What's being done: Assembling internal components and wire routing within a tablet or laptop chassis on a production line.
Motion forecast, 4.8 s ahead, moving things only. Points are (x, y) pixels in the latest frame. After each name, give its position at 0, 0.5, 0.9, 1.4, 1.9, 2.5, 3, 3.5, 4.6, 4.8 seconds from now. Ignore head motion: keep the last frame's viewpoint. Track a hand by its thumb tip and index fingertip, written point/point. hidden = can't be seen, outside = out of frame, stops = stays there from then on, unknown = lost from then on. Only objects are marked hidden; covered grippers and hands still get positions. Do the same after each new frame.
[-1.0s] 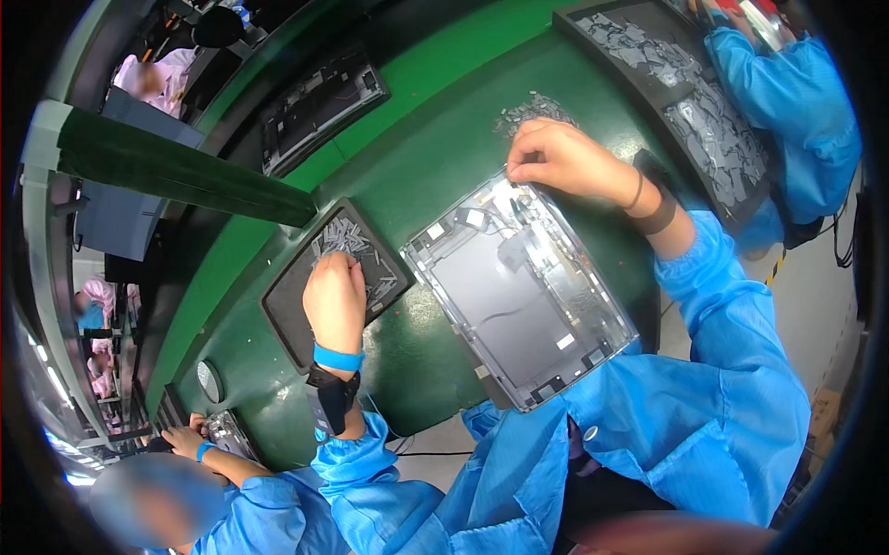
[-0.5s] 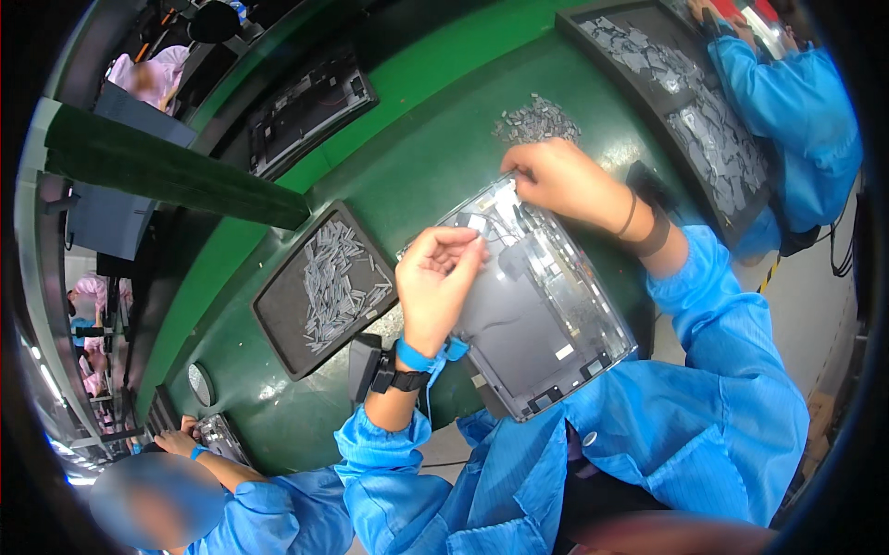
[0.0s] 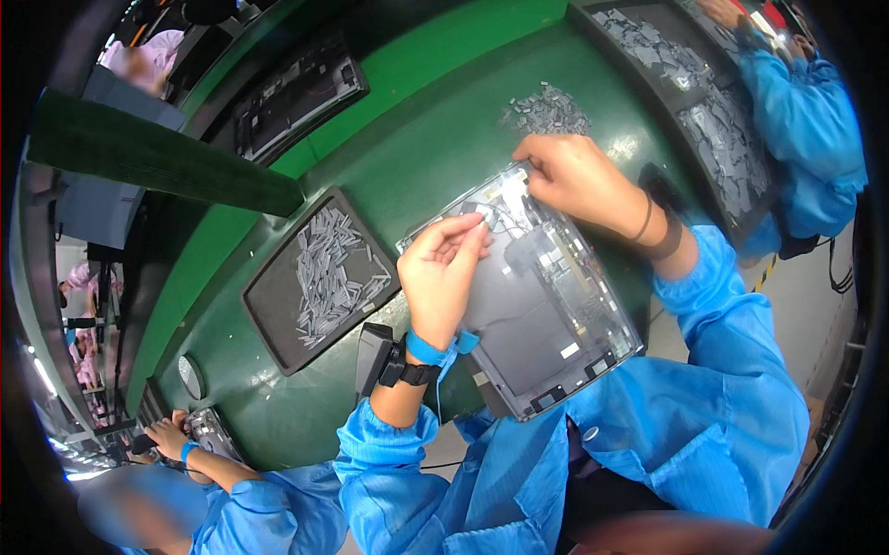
small gray plastic strip: (483, 221) (491, 204) (500, 198) (493, 174) (498, 174) (494, 179) hidden hidden hidden hidden
left hand: (481, 233)/(476, 218) (483, 232)/(476, 207) (489, 215)/(494, 184) (479, 180)/(480, 166) (488, 182)/(484, 178) (487, 189)/(483, 184) (482, 190)/(477, 188) (518, 269)/(506, 243) (483, 185)/(483, 173) (485, 188)/(484, 173)
right hand: (535, 177)/(522, 159) (518, 200)/(511, 192) (517, 205)/(513, 195) (518, 171)/(526, 165) (515, 173)/(516, 166) (515, 180)/(519, 176) (510, 181)/(514, 176) (530, 135)/(526, 124) (550, 211)/(536, 197) (548, 212)/(538, 200)

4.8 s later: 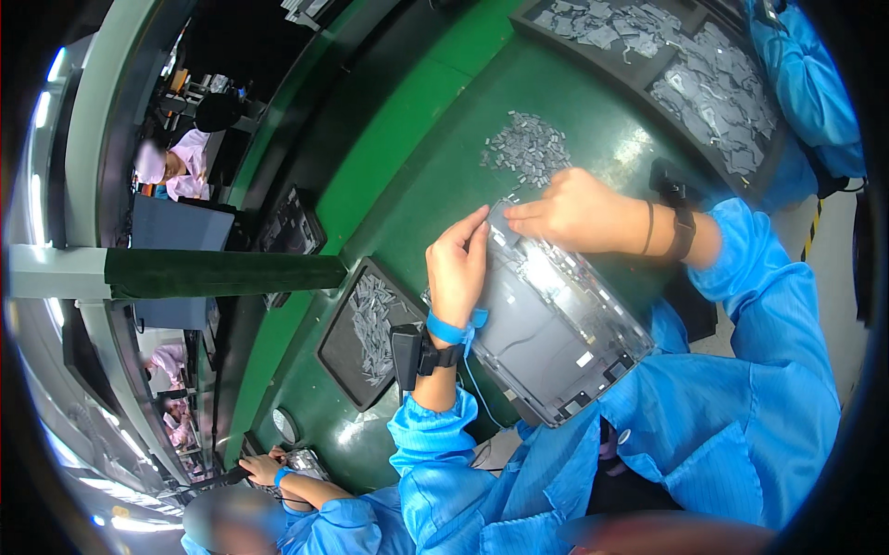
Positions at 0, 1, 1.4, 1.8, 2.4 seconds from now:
left hand: (484, 228)/(482, 213) (469, 242)/(455, 215) (464, 366)/(455, 344) (511, 268)/(513, 233) (469, 341)/(442, 299)
right hand: (542, 235)/(531, 227) (516, 222)/(506, 184) (527, 223)/(514, 201) (528, 222)/(509, 198) (521, 226)/(510, 209)

